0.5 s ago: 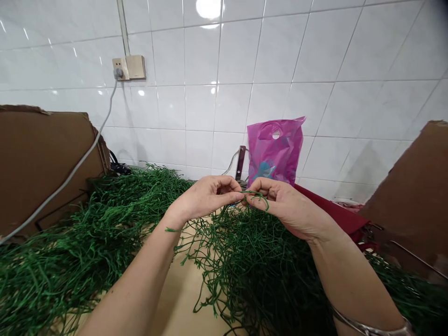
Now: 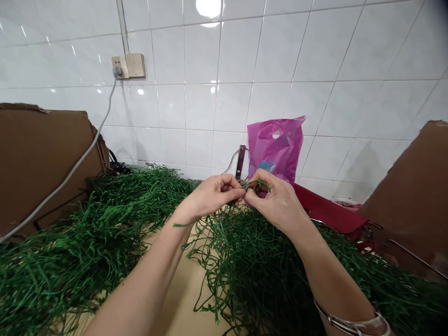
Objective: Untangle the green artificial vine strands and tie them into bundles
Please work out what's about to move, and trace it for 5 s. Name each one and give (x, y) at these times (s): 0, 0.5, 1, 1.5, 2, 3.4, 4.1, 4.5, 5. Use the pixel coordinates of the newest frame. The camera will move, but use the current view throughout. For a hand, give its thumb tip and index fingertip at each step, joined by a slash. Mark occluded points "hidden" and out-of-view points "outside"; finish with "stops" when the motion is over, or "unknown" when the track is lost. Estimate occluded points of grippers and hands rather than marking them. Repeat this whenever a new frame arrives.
bunch of green artificial vine strands: (225, 211) (219, 210) (223, 212) (213, 227) (200, 229) (200, 204) (240, 200) (234, 196) (243, 193)
left hand: (248, 193)/(241, 198) (242, 179)/(238, 187) (244, 189)/(241, 194) (243, 200)/(237, 206) (228, 207)/(233, 215) (243, 174)/(220, 200) (252, 175)/(245, 182) (242, 175)/(237, 185) (246, 180)/(240, 180)
right hand: (248, 191)/(251, 193) (273, 197)/(272, 196) (238, 190)/(241, 201) (262, 193)/(266, 222) (255, 203)/(264, 236) (305, 190)/(301, 219) (244, 191)/(246, 197) (239, 185)/(242, 191) (248, 170)/(250, 183)

